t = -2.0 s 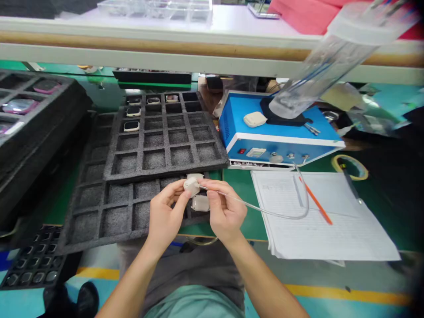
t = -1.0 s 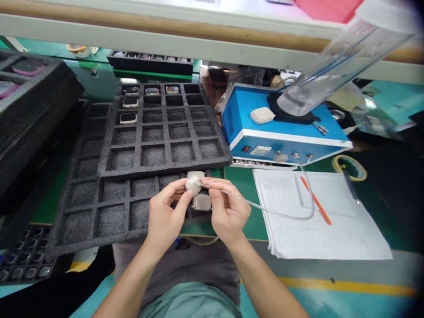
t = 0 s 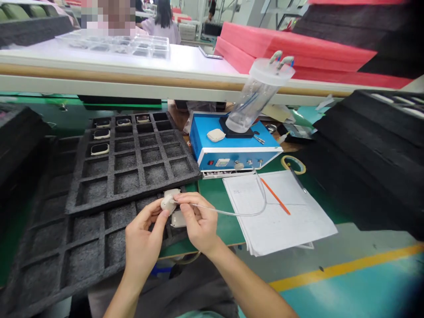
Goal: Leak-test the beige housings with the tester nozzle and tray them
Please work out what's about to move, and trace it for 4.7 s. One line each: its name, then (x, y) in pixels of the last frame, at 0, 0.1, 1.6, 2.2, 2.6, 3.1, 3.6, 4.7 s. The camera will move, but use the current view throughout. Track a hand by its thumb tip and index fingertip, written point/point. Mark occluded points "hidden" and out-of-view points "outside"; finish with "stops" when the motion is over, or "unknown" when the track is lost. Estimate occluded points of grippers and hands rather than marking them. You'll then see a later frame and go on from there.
beige housing: (168, 205) (167, 204) (167, 204) (167, 204) (167, 205) (161, 234) stops
beige housing: (99, 149) (99, 149) (99, 149) (99, 149) (99, 149) (99, 149) (103, 154) (159, 208)
left hand: (170, 210)/(167, 201) (170, 209)/(167, 201) (168, 210)/(166, 201) (168, 211)/(166, 201) (168, 209)/(167, 200) (147, 236)/(156, 220) (102, 156)/(106, 149) (165, 211)/(158, 205)
right hand: (183, 204)/(176, 203) (182, 204)/(175, 203) (181, 204)/(174, 204) (180, 205)/(174, 204) (181, 205)/(175, 204) (189, 208)/(183, 208) (191, 207)/(187, 204) (187, 211)/(181, 208)

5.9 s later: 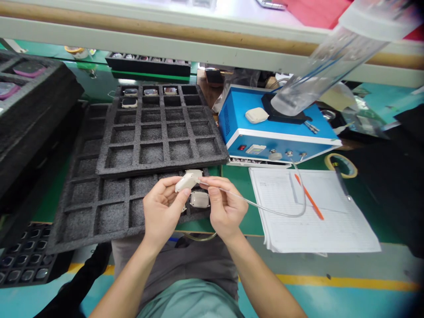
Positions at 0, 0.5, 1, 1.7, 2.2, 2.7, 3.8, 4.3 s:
beige housing: (186, 182) (186, 182) (186, 182) (186, 181) (186, 181) (186, 181) (167, 184) (170, 176)
left hand: (192, 188)/(184, 181) (192, 188)/(184, 181) (191, 188)/(183, 180) (193, 187)/(181, 178) (192, 188)/(182, 179) (193, 188)/(181, 179) (163, 184)/(167, 176) (144, 141)/(145, 135)

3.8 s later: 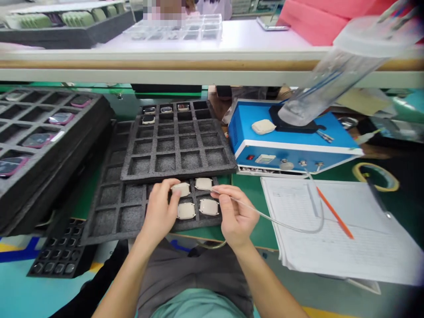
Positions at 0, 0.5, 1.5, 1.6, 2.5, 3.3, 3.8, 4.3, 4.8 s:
beige housing: (148, 119) (148, 119) (187, 175) (195, 180) (203, 188) stops
left hand: (177, 189)/(181, 182) (163, 151)/(163, 146) (181, 175)/(175, 164) (195, 187)/(186, 175) (203, 195)/(201, 184) (202, 192)/(198, 182) stops
right hand: (224, 196)/(218, 194) (223, 196)/(218, 192) (227, 196)/(220, 192) (226, 197)/(219, 192) (218, 198)/(211, 194) (217, 194)/(210, 190) stops

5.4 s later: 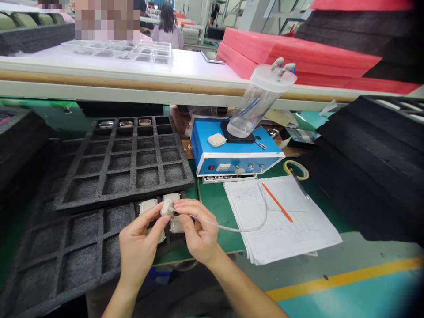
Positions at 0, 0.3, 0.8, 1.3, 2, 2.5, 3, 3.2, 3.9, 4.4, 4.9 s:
tester nozzle on clear tube: (184, 213) (185, 212) (185, 211) (189, 217) (190, 213) (186, 215) (193, 213) (190, 214) (186, 214) stops
beige housing: (168, 208) (167, 208) (168, 206) (126, 249) (118, 255) stops
beige housing: (106, 124) (106, 124) (106, 124) (106, 124) (106, 124) (105, 131) (149, 208) (167, 208) (168, 212) stops
left hand: (169, 215)/(164, 203) (169, 214)/(164, 203) (169, 215)/(163, 203) (126, 241)/(143, 232) (100, 131)/(106, 129) (116, 130)/(112, 125) (141, 208)/(146, 200) (165, 214)/(162, 204) (167, 220)/(168, 206) stops
right hand: (182, 215)/(175, 213) (182, 214)/(175, 213) (183, 214)/(175, 213) (191, 219)/(183, 217) (189, 216)/(182, 216) (187, 213)/(180, 213) (193, 217)/(186, 216) (188, 217)/(180, 215) stops

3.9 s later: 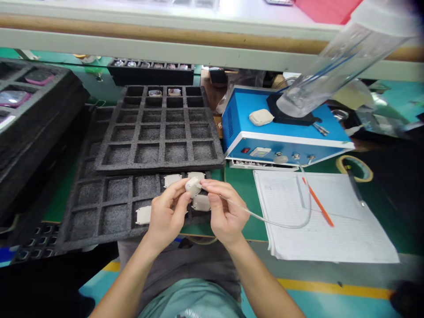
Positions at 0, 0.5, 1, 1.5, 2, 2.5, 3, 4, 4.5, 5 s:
tester nozzle on clear tube: (212, 191) (211, 190) (211, 191) (213, 190) (214, 189) (215, 195) (196, 179) (210, 149) (189, 208) (198, 204)
beige housing: (144, 215) (144, 215) (144, 215) (144, 215) (144, 215) (144, 215) (144, 215) (147, 218) (145, 216) (155, 219)
beige housing: (193, 186) (193, 186) (193, 187) (192, 185) (192, 184) (182, 186) (185, 194) (141, 215) (115, 227) (121, 228)
left hand: (190, 194)/(192, 180) (190, 195)/(193, 181) (190, 194)/(194, 182) (190, 191)/(191, 179) (189, 191)/(190, 179) (176, 184)/(182, 178) (185, 195)/(190, 185) (148, 216)/(150, 210) (144, 213)/(146, 206) (155, 221)/(154, 215)
right hand: (211, 194)/(205, 190) (210, 193)/(204, 190) (210, 193)/(203, 190) (210, 190)/(203, 187) (210, 189)/(203, 186) (202, 187)/(203, 174) (199, 197)/(192, 201) (190, 167)/(187, 170) (161, 217)/(154, 218) (166, 218)/(162, 222)

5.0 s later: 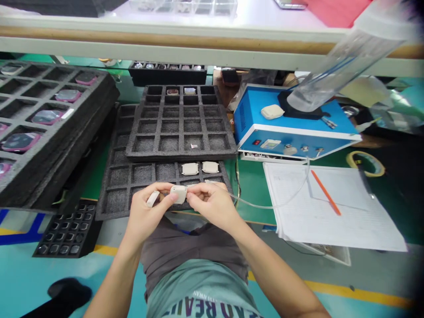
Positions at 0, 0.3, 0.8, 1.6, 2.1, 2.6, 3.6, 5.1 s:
tester nozzle on clear tube: (215, 185) (215, 183) (212, 200) (221, 190) (208, 179) (208, 178) (213, 173) (212, 173)
beige housing: (178, 194) (169, 191) hidden hidden hidden hidden (166, 183) (166, 183)
beige housing: (153, 198) (148, 196) (171, 194) (178, 196) (174, 192) (167, 185) (196, 172) (197, 172)
left hand: (180, 194)/(177, 192) (166, 190)/(164, 187) (167, 183)/(172, 185) (179, 185)/(180, 191) (187, 192)/(179, 189) (181, 186)/(171, 182) (199, 178)/(193, 168) (200, 179)/(194, 168)
right hand: (187, 195)/(183, 199) (196, 189)/(197, 194) (185, 201)/(182, 205) (185, 198)/(186, 196) (234, 201)/(221, 181) (272, 199)/(265, 194) (218, 175)/(210, 170) (217, 175)/(209, 172)

